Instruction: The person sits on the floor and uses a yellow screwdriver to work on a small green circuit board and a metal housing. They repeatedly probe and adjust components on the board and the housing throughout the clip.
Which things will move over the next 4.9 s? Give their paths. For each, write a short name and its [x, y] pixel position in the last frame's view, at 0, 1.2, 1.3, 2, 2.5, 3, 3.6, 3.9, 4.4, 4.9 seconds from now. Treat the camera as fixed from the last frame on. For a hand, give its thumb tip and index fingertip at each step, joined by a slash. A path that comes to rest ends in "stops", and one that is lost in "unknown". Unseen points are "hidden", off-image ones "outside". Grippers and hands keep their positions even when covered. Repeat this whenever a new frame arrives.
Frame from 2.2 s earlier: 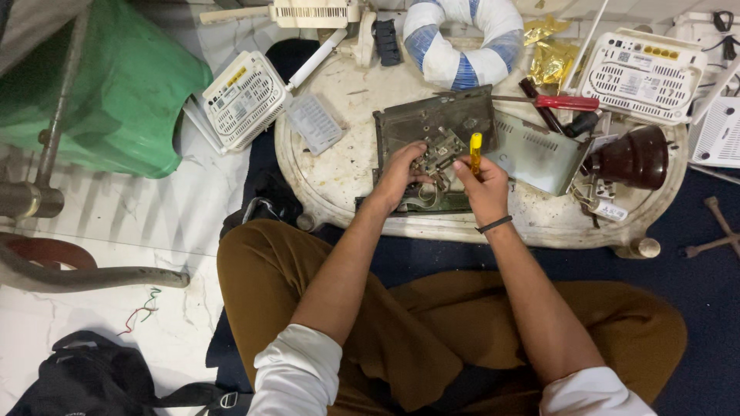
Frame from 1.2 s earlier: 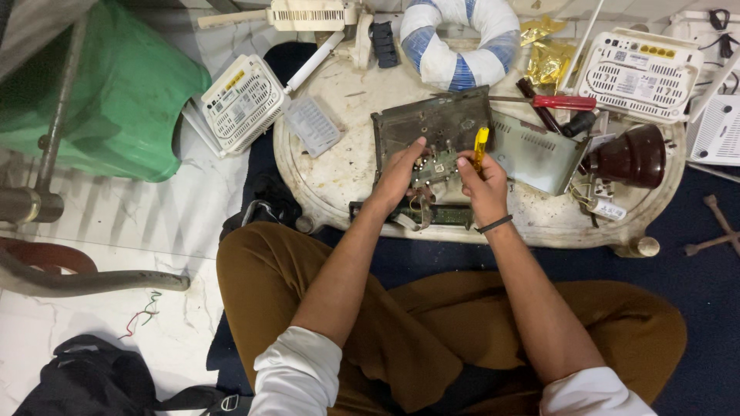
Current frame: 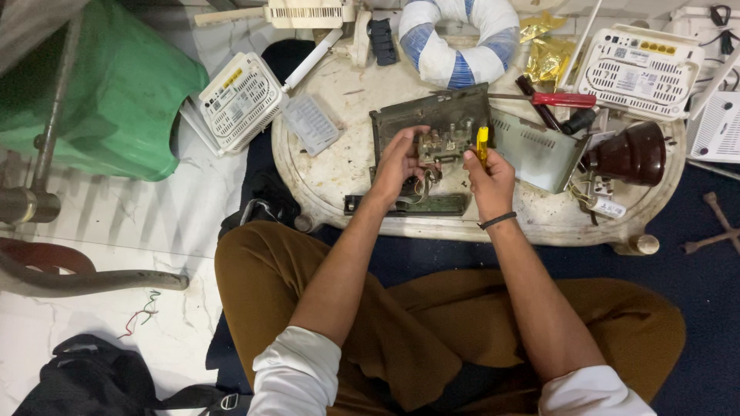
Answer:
yellow screwdriver: [482, 148] [479, 165] [477, 167] [419, 212] [435, 203] [509, 174] [484, 189] stops
small green circuit board: [443, 146] [437, 151] [440, 148] [420, 168] [419, 167] [423, 170] [426, 174] stops
left hand: [408, 132]/[428, 130] [400, 128]/[423, 131] [403, 126]/[421, 133] [408, 140]/[441, 151] [411, 163]/[435, 134] [429, 164]/[438, 141] [431, 166]/[438, 148] stops
right hand: [467, 154]/[465, 156] [461, 163]/[472, 161] [461, 165]/[475, 165] [423, 199]/[421, 197] [443, 198]/[427, 186] [492, 152]/[470, 156] [455, 172]/[456, 172] stops

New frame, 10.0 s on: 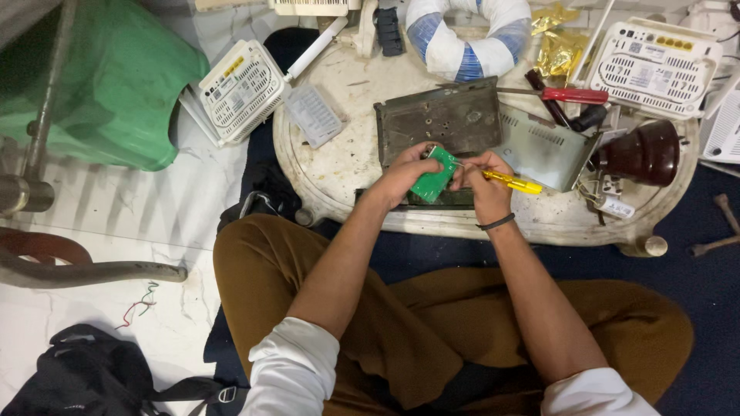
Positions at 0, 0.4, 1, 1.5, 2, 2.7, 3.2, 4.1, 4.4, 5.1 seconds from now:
yellow screwdriver: [502, 178] [498, 178] [496, 178] [495, 179] [495, 179] [496, 177] [495, 179] [460, 191] [470, 179] [487, 150]
small green circuit board: [435, 173] [434, 173] [434, 175] [434, 173] [435, 173] [434, 174] [434, 174] [430, 153] [439, 140] [450, 133]
left hand: [439, 167]/[445, 153] [439, 166]/[446, 154] [439, 167]/[445, 154] [440, 166]/[445, 152] [442, 166]/[447, 153] [440, 165]/[445, 151] [440, 165]/[444, 150] [410, 156]/[423, 131] [413, 157]/[426, 127] [437, 121]/[430, 119]
right hand: [468, 166]/[466, 166] [464, 166]/[464, 168] [462, 166]/[463, 169] [460, 164]/[460, 167] [462, 163]/[462, 166] [462, 161]/[464, 163] [464, 162]/[465, 164] [431, 184]/[445, 159] [454, 160]/[457, 146] [471, 127]/[467, 128]

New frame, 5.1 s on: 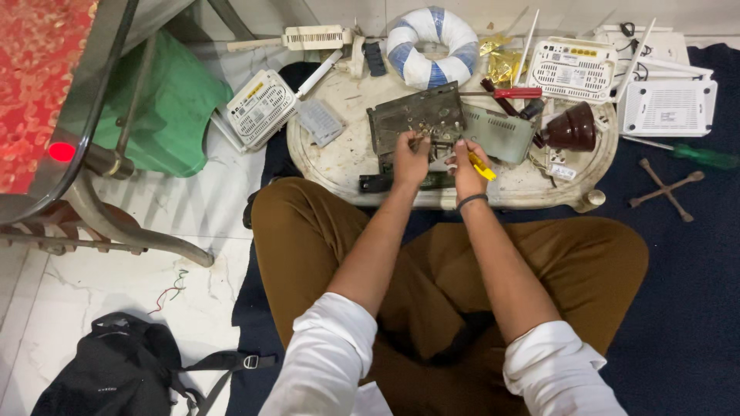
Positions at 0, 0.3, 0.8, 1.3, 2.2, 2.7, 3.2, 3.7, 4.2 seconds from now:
yellow screwdriver: [478, 164] [475, 169] [473, 196] [492, 214] [476, 205] [475, 206] [471, 207] [488, 201] [475, 201]
small green circuit board: [441, 148] [439, 153] [436, 164] [430, 166] [437, 171] [439, 169] [438, 170] [435, 168] [434, 163]
left hand: [427, 137]/[420, 134] [423, 141]/[414, 140] [418, 168]/[413, 176] [416, 178]/[415, 179] [423, 188]/[421, 185] [426, 186]/[424, 184] [424, 188]/[423, 186] [421, 184]/[421, 182] [416, 176]/[418, 174]
right hand: [461, 142]/[457, 143] [458, 148]/[453, 149] [451, 175]/[453, 166] [476, 179]/[468, 163] [449, 190]/[451, 186] [451, 188]/[453, 186] [445, 192]/[445, 191] [463, 180]/[463, 177] [442, 196]/[454, 177]

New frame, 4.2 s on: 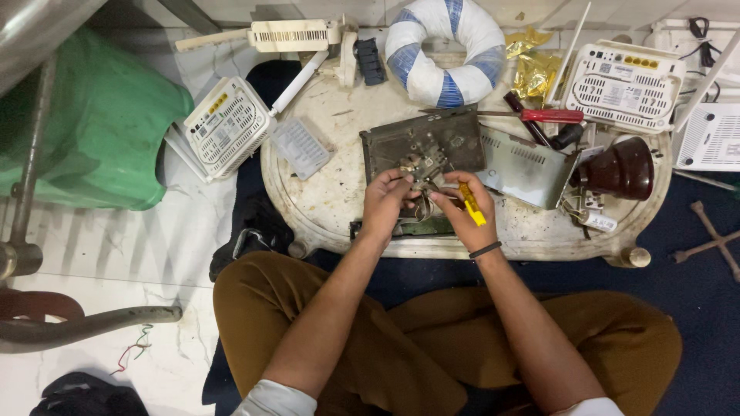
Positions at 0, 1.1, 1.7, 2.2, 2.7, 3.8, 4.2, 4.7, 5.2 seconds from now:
small green circuit board: [425, 164] [444, 156] [440, 160] [431, 162] [428, 160] stops
left hand: [408, 178]/[410, 175] [419, 183]/[417, 171] [433, 200]/[430, 196] [427, 195]/[430, 196] [418, 196]/[416, 187] [406, 181]/[410, 182] stops
right hand: [435, 197]/[447, 177] [447, 188]/[461, 173] [445, 190]/[458, 173] [456, 182]/[460, 173] [442, 202]/[444, 190] [443, 194]/[448, 187] [446, 188]/[449, 182] [441, 193]/[446, 188] [438, 193]/[444, 184]

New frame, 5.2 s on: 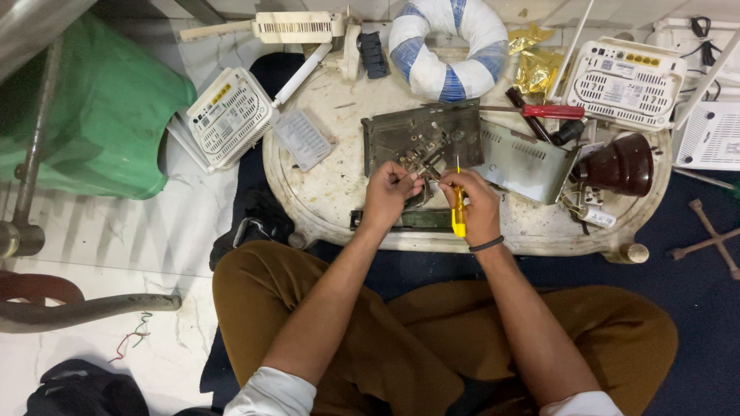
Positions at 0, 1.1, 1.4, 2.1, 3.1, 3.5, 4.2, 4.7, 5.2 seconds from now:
yellow screwdriver: [458, 203] [447, 209] [439, 217] [443, 212] [445, 210] [443, 209] [457, 205] [447, 202] [442, 201]
right hand: [440, 187]/[447, 178] [435, 196]/[433, 186] [431, 204]/[427, 196] [432, 198]/[433, 188] [431, 198]/[434, 188] [433, 195]/[433, 186] [442, 186]/[446, 181] [440, 185]/[444, 175] [438, 185]/[441, 177]

